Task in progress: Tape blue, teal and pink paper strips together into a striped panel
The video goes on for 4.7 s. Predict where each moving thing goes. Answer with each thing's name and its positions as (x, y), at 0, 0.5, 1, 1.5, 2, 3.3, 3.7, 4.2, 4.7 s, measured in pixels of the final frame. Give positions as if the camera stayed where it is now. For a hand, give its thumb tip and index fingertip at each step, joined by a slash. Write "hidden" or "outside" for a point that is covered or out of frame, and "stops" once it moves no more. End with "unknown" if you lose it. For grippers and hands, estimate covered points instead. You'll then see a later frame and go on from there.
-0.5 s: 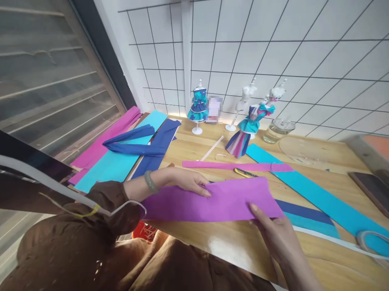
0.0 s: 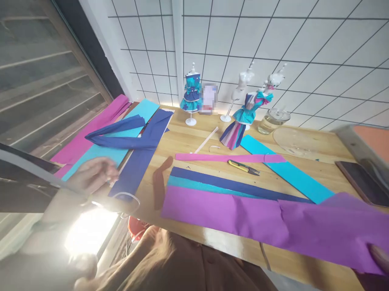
wide purple paper sheet: (225, 207) (243, 218) (262, 230) (264, 245) (251, 240) (253, 248) (249, 238) (258, 233) (246, 231)
left hand: (116, 156)/(131, 157) (164, 230)/(168, 229) (194, 201)/(192, 197) (172, 218)/(181, 222) (182, 217)/(183, 211) (177, 225)/(174, 227) (184, 207)/(180, 210) (182, 200)/(180, 198) (181, 183)/(178, 184)

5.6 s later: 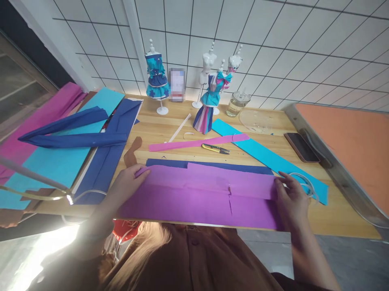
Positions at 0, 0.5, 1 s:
wide purple paper sheet: (205, 194) (207, 196) (209, 210)
left hand: (150, 170)/(150, 170) (149, 171)/(149, 172) (147, 208)/(146, 197)
right hand: (278, 181)/(279, 173) (285, 188)/(288, 180) (283, 212)/(283, 205)

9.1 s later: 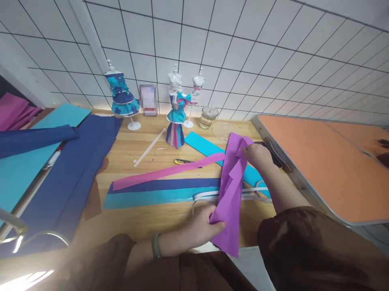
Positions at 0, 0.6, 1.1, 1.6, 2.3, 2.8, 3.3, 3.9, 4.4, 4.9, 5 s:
left hand: (225, 225)/(220, 224) (227, 229)/(232, 221) (227, 220)/(228, 208) (226, 219)/(226, 206) (225, 216)/(224, 206) (221, 213)/(221, 205) (219, 210)/(224, 206) (219, 211)/(225, 204) (219, 208)/(224, 202) (216, 208)/(223, 206) (216, 208)/(223, 206)
right hand: (242, 148)/(247, 153) (210, 153)/(210, 149) (256, 193)/(254, 187) (245, 217)/(250, 205) (249, 220)/(252, 209) (249, 217)/(250, 208) (245, 216)/(246, 205) (243, 214)/(238, 206) (242, 215)/(239, 205) (245, 198)/(243, 193) (245, 193)/(245, 190)

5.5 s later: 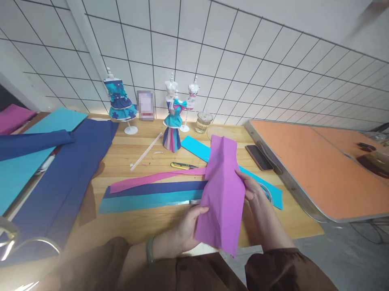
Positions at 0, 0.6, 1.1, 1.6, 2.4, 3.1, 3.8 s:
wide purple paper sheet: (222, 186) (273, 183) (306, 187) (343, 193) (275, 136) (257, 159) (185, 166)
narrow pink paper strip: (167, 175) (167, 175) (208, 190) (173, 195) (155, 230) (158, 222) (157, 228)
left hand: (210, 209)/(218, 208) (216, 218)/(219, 214) (199, 186)/(199, 187) (165, 188)/(163, 187) (145, 217)/(141, 218) (142, 212)/(140, 213) (140, 218)/(137, 216)
right hand: (233, 173)/(229, 171) (294, 177)/(289, 168) unknown

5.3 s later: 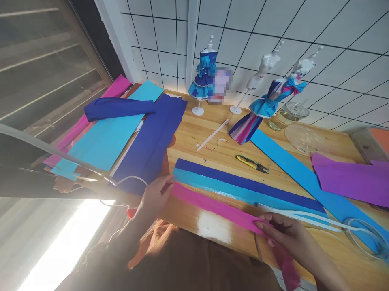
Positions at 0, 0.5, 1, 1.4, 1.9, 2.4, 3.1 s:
narrow pink paper strip: (231, 213) (227, 203) (225, 206) (223, 205) (229, 204) stops
left hand: (173, 185)/(176, 176) (172, 180)/(172, 166) (170, 180)/(172, 168) (166, 177)/(167, 167) (172, 179)/(172, 167) (171, 177)/(167, 164) (170, 178)/(168, 164)
right hand: (257, 222)/(254, 226) (254, 213)/(251, 219) (251, 216)/(248, 222) (246, 214)/(241, 217) (257, 214)/(254, 221) (256, 212)/(253, 222) (255, 212)/(252, 222)

